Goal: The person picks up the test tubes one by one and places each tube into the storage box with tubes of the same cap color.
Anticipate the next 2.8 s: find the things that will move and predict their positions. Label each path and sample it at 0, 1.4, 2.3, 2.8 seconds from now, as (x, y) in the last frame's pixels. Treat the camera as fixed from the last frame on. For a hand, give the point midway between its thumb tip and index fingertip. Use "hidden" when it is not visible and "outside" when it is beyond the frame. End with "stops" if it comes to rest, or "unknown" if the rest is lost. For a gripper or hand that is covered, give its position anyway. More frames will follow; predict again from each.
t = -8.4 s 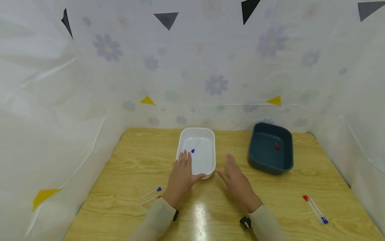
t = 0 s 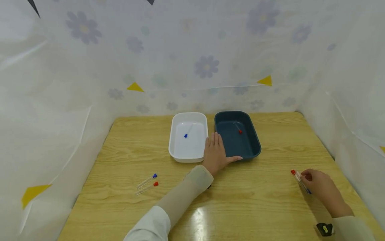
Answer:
red-capped test tube: (299, 180) (289, 171) (281, 149) (265, 140)
right hand: (303, 177) (292, 172) (280, 149) (267, 138)

